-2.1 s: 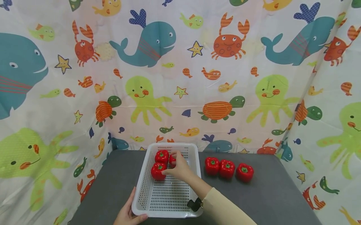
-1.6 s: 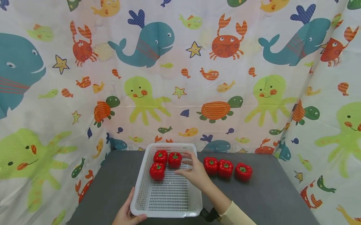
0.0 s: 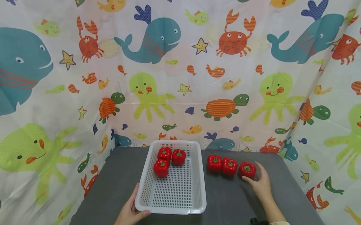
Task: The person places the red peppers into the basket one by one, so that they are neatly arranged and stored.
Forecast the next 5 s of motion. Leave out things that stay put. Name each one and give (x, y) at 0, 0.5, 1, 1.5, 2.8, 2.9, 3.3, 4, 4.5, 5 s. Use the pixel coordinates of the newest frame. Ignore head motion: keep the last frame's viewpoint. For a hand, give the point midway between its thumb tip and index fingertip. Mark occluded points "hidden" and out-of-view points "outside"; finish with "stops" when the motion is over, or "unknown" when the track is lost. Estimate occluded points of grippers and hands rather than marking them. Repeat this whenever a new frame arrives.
red bell pepper: (247, 170) (248, 171) (250, 172) (253, 166) (201, 154) (198, 154) (186, 154) (179, 164) (177, 169) (177, 169)
right hand: (250, 168) (250, 170) (253, 172) (257, 165) (205, 152) (202, 152) (190, 152) (181, 161) (180, 166) (180, 166)

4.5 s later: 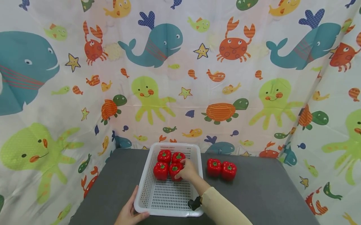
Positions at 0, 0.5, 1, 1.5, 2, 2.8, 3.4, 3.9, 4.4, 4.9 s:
red bell pepper: (229, 171) (229, 171) (229, 171) (229, 171) (229, 171) (229, 171) (230, 170) (232, 168) (226, 162) (210, 167)
right hand: (179, 168) (179, 169) (181, 163) (190, 156) (207, 155) (231, 161) (232, 168) (235, 166) (228, 161) (212, 165)

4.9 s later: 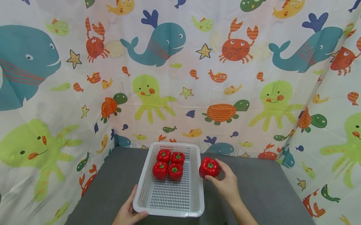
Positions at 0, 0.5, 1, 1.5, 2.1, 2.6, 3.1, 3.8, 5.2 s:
red bell pepper: (210, 168) (189, 174) (171, 180) (160, 186) stops
right hand: (212, 166) (191, 171) (173, 177) (161, 183) (160, 185) (164, 185) (179, 174) (215, 160) (218, 165)

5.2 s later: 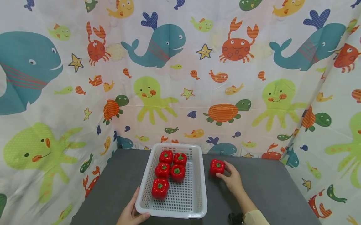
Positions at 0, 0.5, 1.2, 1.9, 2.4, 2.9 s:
red bell pepper: (217, 167) (214, 163) (188, 174) (177, 186) (177, 188) (177, 189)
right hand: (221, 166) (217, 161) (191, 172) (180, 184) (179, 187) (181, 183)

